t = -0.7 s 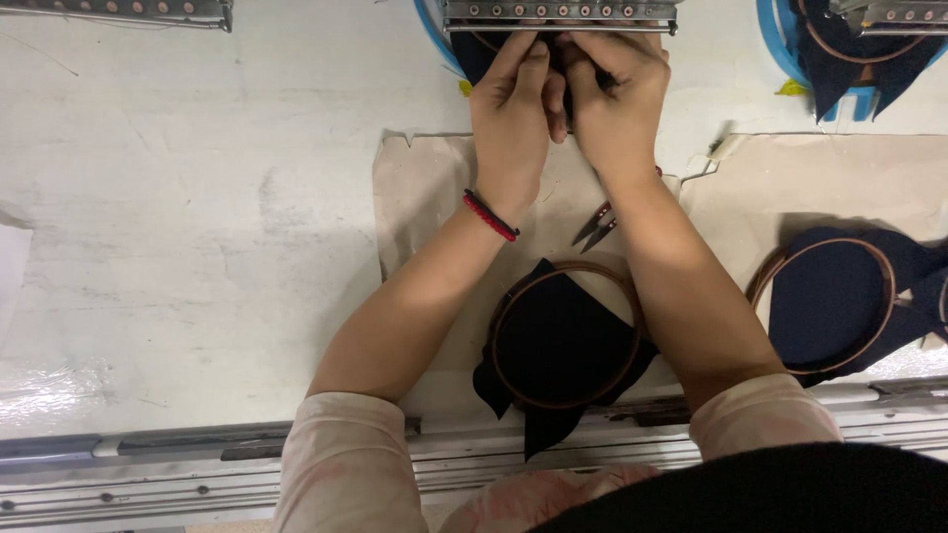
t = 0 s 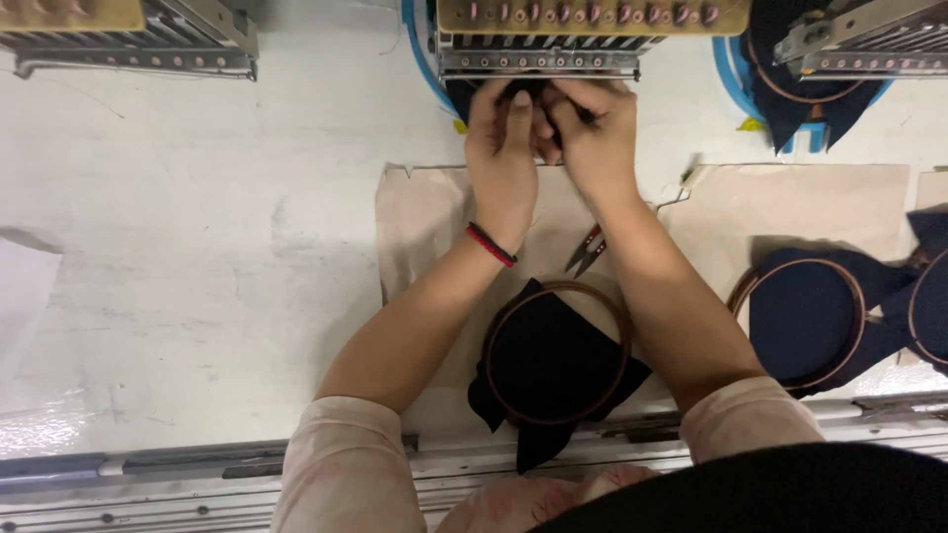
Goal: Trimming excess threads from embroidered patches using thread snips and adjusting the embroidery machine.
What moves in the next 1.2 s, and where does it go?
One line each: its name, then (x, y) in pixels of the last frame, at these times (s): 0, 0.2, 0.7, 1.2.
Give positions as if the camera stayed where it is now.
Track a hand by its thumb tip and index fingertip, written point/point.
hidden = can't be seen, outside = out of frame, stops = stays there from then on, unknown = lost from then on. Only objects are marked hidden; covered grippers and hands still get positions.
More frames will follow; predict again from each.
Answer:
round embroidery hoop with dark fabric: (530, 80) (535, 84) (520, 78) (555, 109)
left hand: (522, 99)/(523, 75) (516, 89)/(515, 88) (503, 60)/(511, 67) (398, 267)/(346, 222)
right hand: (544, 91)/(545, 130) (551, 96)/(535, 104) (555, 92)/(536, 76) (622, 289)/(602, 272)

